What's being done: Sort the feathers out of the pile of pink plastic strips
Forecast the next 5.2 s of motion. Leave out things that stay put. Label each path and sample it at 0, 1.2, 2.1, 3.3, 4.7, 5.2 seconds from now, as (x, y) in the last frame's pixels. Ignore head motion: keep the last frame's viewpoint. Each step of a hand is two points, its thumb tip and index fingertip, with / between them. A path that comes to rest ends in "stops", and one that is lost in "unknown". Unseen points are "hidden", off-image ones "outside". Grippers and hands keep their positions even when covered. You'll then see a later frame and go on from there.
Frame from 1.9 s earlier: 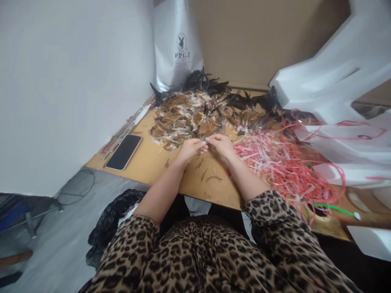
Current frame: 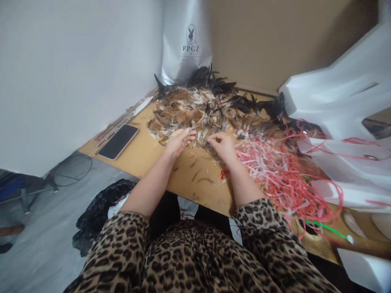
bundle of brown feathers: (185, 122) (197, 133) (191, 128) (193, 129) (198, 134) (196, 131)
left hand: (189, 130)/(191, 130) (200, 142)/(202, 143) (194, 135)/(195, 137) (196, 138)/(197, 140) (199, 142)/(200, 144) (197, 139)/(197, 141)
right hand: (209, 139)/(208, 141) (201, 140)/(204, 141) (207, 141)/(209, 144) (211, 144)/(214, 135) (201, 141)/(201, 145) (201, 144)/(203, 143)

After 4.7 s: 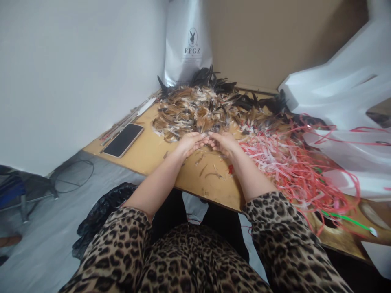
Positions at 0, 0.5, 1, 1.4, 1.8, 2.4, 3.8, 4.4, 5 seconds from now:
bundle of brown feathers: (205, 127) (203, 123) (206, 127) (203, 123) (212, 129) (203, 124) (208, 127) (212, 125) (212, 122)
right hand: (208, 134)/(208, 138) (208, 136)/(210, 136) (206, 134)/(207, 135) (207, 132)/(208, 133) (209, 132)/(215, 135) (213, 130)/(217, 133) (208, 130)/(215, 136) stops

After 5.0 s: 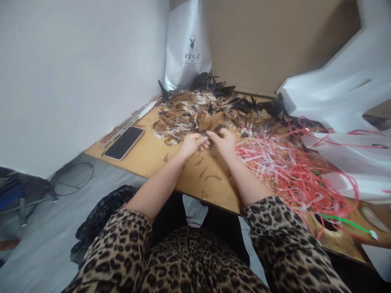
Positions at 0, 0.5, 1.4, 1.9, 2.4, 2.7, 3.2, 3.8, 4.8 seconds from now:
bundle of brown feathers: (211, 125) (211, 129) (197, 122) (196, 124) (200, 124) (201, 124) (205, 126) (199, 122) (216, 137)
pale pink plastic strip: hidden hidden hidden hidden hidden (229, 152) (244, 128) (221, 142) (217, 148)
left hand: (208, 138)/(208, 142) (206, 139)/(206, 144) (203, 132)/(203, 137) (202, 131)/(203, 134) (205, 134)/(205, 138) (206, 135)/(206, 139) (209, 138)/(210, 140) (203, 134)/(205, 135) (212, 147)/(213, 150)
right hand: (208, 132)/(213, 138) (205, 137)/(206, 137) (199, 140)/(198, 143) (201, 141)/(199, 139) (234, 153)/(231, 154) (232, 151)/(231, 152) (241, 136)/(243, 137) (230, 146)/(232, 147) (216, 153)/(214, 145)

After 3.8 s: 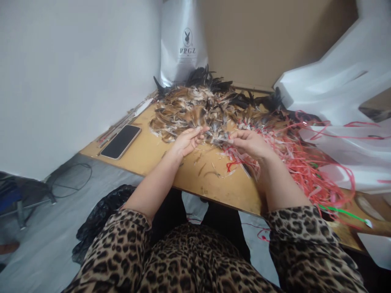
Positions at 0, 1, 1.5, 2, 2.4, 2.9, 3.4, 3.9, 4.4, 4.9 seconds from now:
bundle of brown feathers: (197, 118) (214, 132) (201, 121) (213, 132) (214, 133) (213, 138) (223, 134) (215, 129) (214, 136) (224, 133)
pale pink plastic strip: (219, 138) (216, 144) (215, 141) (216, 144) (214, 145) (209, 152) (216, 146) (211, 143) (212, 156) (216, 145)
left hand: (201, 131)/(203, 131) (211, 143)/(212, 146) (204, 134)/(206, 134) (211, 142)/(212, 145) (213, 146)/(210, 149) (216, 159)/(210, 162) (218, 146)/(215, 150) (211, 140)/(210, 143) (213, 153)/(212, 157) (217, 145)/(217, 147)
right hand: (229, 141)/(230, 142) (215, 149)/(212, 141) (221, 142)/(221, 145) (220, 144)/(218, 147) (222, 141)/(221, 144) (212, 150)/(213, 152) (218, 143)/(219, 145) (213, 144)/(211, 146) (213, 146)/(214, 149) (219, 144)/(221, 145)

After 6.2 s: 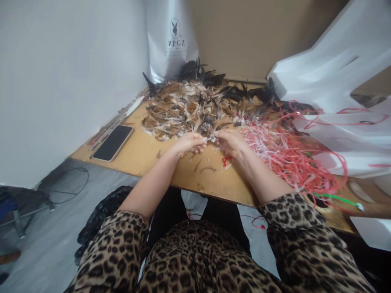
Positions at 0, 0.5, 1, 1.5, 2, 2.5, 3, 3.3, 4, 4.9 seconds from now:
pale pink plastic strip: (211, 138) (210, 137) (208, 139) (210, 143) (209, 142) (209, 143) (206, 142) (210, 143) (207, 146) (209, 142)
left hand: (208, 141)/(206, 145) (206, 139)/(204, 142) (206, 135)/(209, 135) (209, 140)/(209, 141) (211, 144)/(210, 144) (211, 142)/(210, 143) (206, 141)/(205, 139) (209, 144)/(208, 141) (205, 145)/(211, 142) (204, 143)/(204, 142)
right hand: (213, 133)/(218, 137) (216, 130)/(219, 132) (209, 136)/(213, 138) (210, 141)/(213, 143) (208, 136)/(212, 141) (211, 140)/(209, 139) (210, 143)/(209, 144) (211, 139)/(207, 139) (209, 147)/(208, 148) (216, 144)/(215, 144)

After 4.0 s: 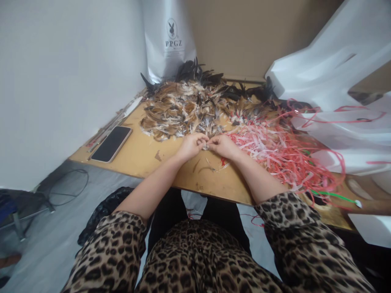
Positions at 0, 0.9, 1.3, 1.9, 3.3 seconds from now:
left hand: (203, 145)/(209, 141) (203, 142)/(202, 142) (203, 143)/(202, 143) (208, 142)/(203, 141) (206, 134)/(200, 135)
right hand: (207, 147)/(206, 148) (214, 143)/(213, 144) (216, 140)/(215, 141) (211, 140)/(209, 141) (206, 136)/(209, 138)

